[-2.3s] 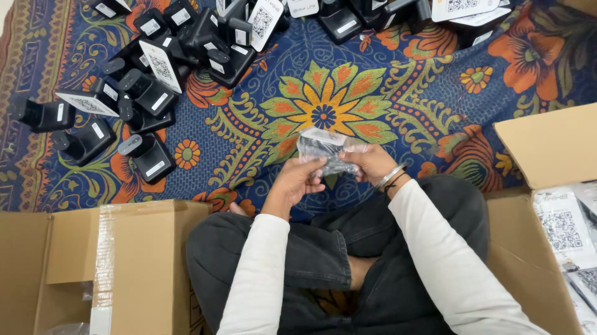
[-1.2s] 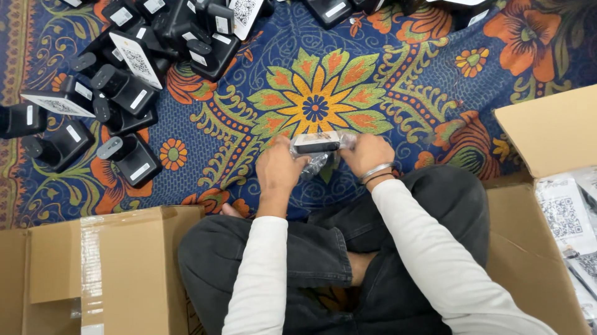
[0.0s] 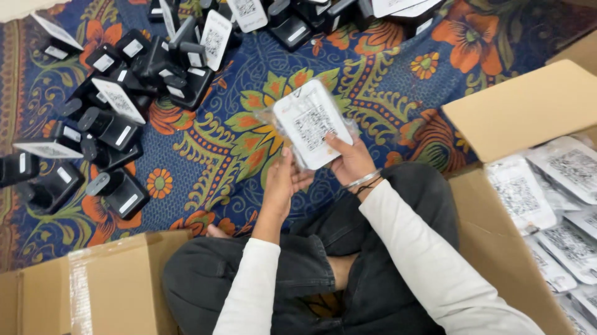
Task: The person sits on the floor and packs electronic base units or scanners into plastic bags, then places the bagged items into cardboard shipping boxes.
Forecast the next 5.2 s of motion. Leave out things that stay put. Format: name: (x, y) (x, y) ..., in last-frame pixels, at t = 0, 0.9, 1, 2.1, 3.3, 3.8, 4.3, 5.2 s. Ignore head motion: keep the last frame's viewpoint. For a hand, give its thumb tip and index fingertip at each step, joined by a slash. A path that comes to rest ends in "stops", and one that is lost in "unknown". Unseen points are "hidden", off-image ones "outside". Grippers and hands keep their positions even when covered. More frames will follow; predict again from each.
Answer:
QR code stand in a clear plastic bag: (312, 124) outside outside (566, 162) (588, 169) hidden hidden hidden
clear plastic bag: hidden hidden hidden hidden hidden outside outside (92, 248)
left hand: (288, 150)/(303, 153) (583, 238)/(592, 221) (591, 245)/outside (500, 166)/(509, 158) (463, 147)/(462, 135) (185, 187)/(184, 180) outside (98, 222)/(101, 219)
right hand: (329, 136)/(328, 121) outside outside (517, 175)/(535, 137) (467, 148)/(515, 107) (238, 201)/(236, 183) outside (157, 222)/(153, 212)

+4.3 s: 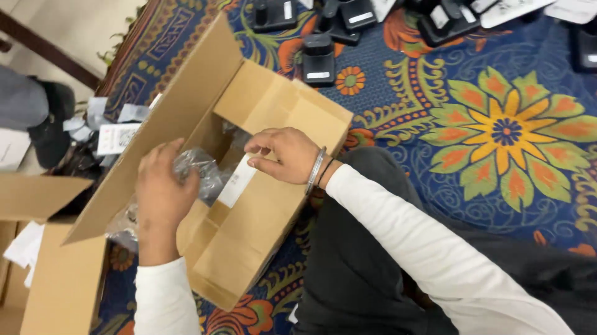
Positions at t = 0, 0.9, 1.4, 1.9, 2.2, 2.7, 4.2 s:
clear plastic bag: (194, 175) (443, 74) (542, 146) (519, 110) (495, 121) (421, 57) (453, 98)
black stand with white QR code plate: (448, 20) (448, 20) (448, 20) (448, 20) (448, 20) (448, 20) (505, 152)
left hand: (193, 167)/(179, 141) (432, 60)/(427, 60) (522, 181)/(556, 124) (495, 127)/(488, 124) (467, 120)/(469, 111) (392, 43)/(390, 41) (465, 99)/(460, 100)
right hand: (251, 163)/(252, 153) (449, 99)/(441, 90) (557, 155)/(547, 163) (493, 151)/(550, 126) (515, 145)/(525, 145) (457, 97)/(458, 97) outside/(539, 125)

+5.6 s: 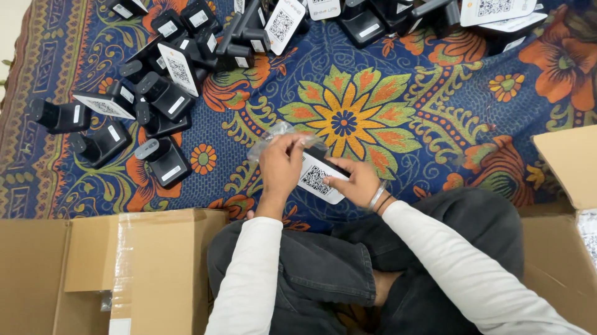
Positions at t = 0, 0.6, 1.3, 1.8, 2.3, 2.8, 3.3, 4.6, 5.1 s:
clear plastic bag: (283, 144) (304, 120) (315, 136) (323, 142) (326, 150) (318, 149) (315, 154) (332, 169) (320, 165)
black stand with white QR code plate: (319, 175) (323, 141) (320, 138) (322, 142) (318, 135) (299, 134) (300, 138) (330, 160) (326, 159)
left hand: (300, 141)/(299, 140) (336, 161)/(337, 158) (338, 160)/(339, 148) (360, 172)/(358, 172) (307, 135)/(303, 146) (307, 143)/(311, 144) (305, 146)/(307, 149) (324, 177)/(308, 171) (299, 182)/(284, 183)
right hand: (325, 182)/(325, 162) (341, 161)/(335, 150) (340, 159)/(336, 143) (340, 151)/(332, 145) (344, 151)/(332, 138) (348, 139)/(374, 129) (368, 134)/(368, 146) (352, 164)/(361, 133) (349, 163)/(346, 148)

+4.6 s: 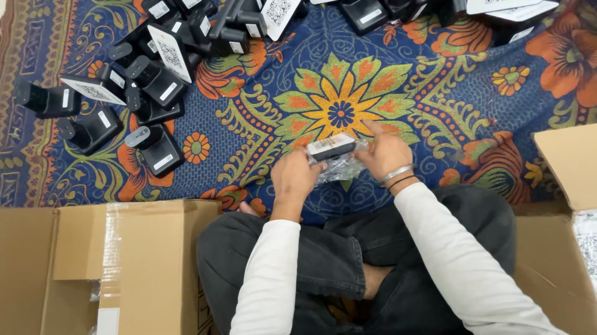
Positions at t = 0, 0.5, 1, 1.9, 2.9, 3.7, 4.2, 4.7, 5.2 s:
clear plastic bag: (334, 158) (322, 153) (325, 150) outside outside outside outside outside hidden
black stand with white QR code plate: (332, 149) (328, 147) (325, 150) outside outside outside outside outside hidden
left hand: (326, 166)/(309, 159) (300, 171)/(284, 171) (320, 150)/(324, 154) (585, 228)/(573, 204) outside outside outside (336, 135)/(339, 129) (51, 278)/(81, 275)
right hand: (355, 154)/(366, 123) (351, 153)/(349, 137) (346, 155)/(343, 143) outside outside outside outside (354, 151)/(355, 145) (107, 258)/(108, 253)

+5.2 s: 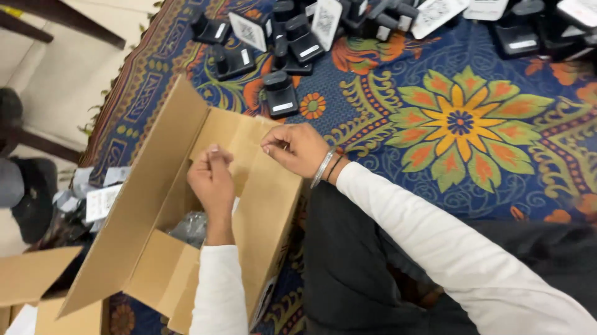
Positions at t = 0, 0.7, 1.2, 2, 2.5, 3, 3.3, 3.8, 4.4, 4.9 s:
clear plastic bag: (190, 228) (189, 182) (356, 107) (459, 128) (476, 128) (497, 139) (467, 147) (463, 153) (357, 65) (347, 70)
left hand: (215, 146)/(230, 156) (168, 182)/(169, 184) (372, 143)/(360, 135) (397, 102)/(398, 107) (488, 157)/(459, 130) (480, 156)/(463, 137) (438, 149)/(426, 145) (437, 149)/(442, 137) (318, 67)/(319, 63) (328, 75)/(320, 77)
right hand: (267, 148)/(265, 146) (231, 169)/(223, 159) (385, 118)/(376, 114) (504, 155)/(514, 159) (459, 159)/(452, 162) (478, 153)/(481, 173) (478, 158)/(483, 174) (477, 159)/(490, 155) (355, 122)/(358, 120) (279, 117)/(281, 110)

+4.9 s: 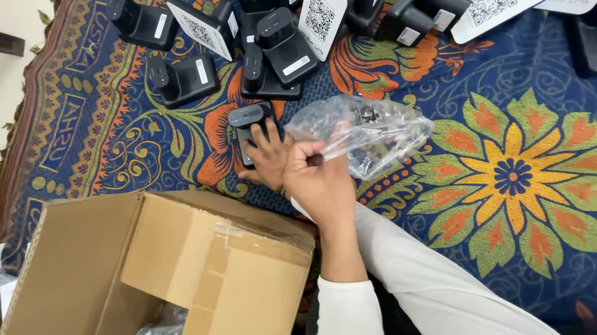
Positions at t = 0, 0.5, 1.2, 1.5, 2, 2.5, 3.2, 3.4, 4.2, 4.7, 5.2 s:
clear plastic bag: (364, 135) (358, 106) (384, 118) (455, 195) (459, 193) (518, 251) (529, 242) (506, 229) (549, 259) (533, 261) (497, 217)
black stand with white QR code plate: (254, 132) (262, 131) (461, 213) outside (568, 259) (536, 278) (507, 247) (499, 228) (566, 263) (537, 239) (499, 201)
left hand: (330, 131)/(320, 144) (371, 136)/(359, 122) (369, 153)/(371, 147) (456, 209)/(443, 197) (441, 204)/(447, 184) (521, 248)/(518, 237) (548, 283)/(534, 269) (565, 298)/(554, 287) outside (530, 231)/(484, 222) (506, 220)/(495, 203)
right hand: (260, 160)/(262, 150) (258, 172)/(254, 165) (509, 220)/(469, 200) outside (582, 295)/(558, 246) (531, 299)/(523, 268) (526, 277)/(521, 248) (524, 259)/(512, 242) (551, 264)/(535, 239) (573, 294)/(559, 243) (535, 241)/(539, 243)

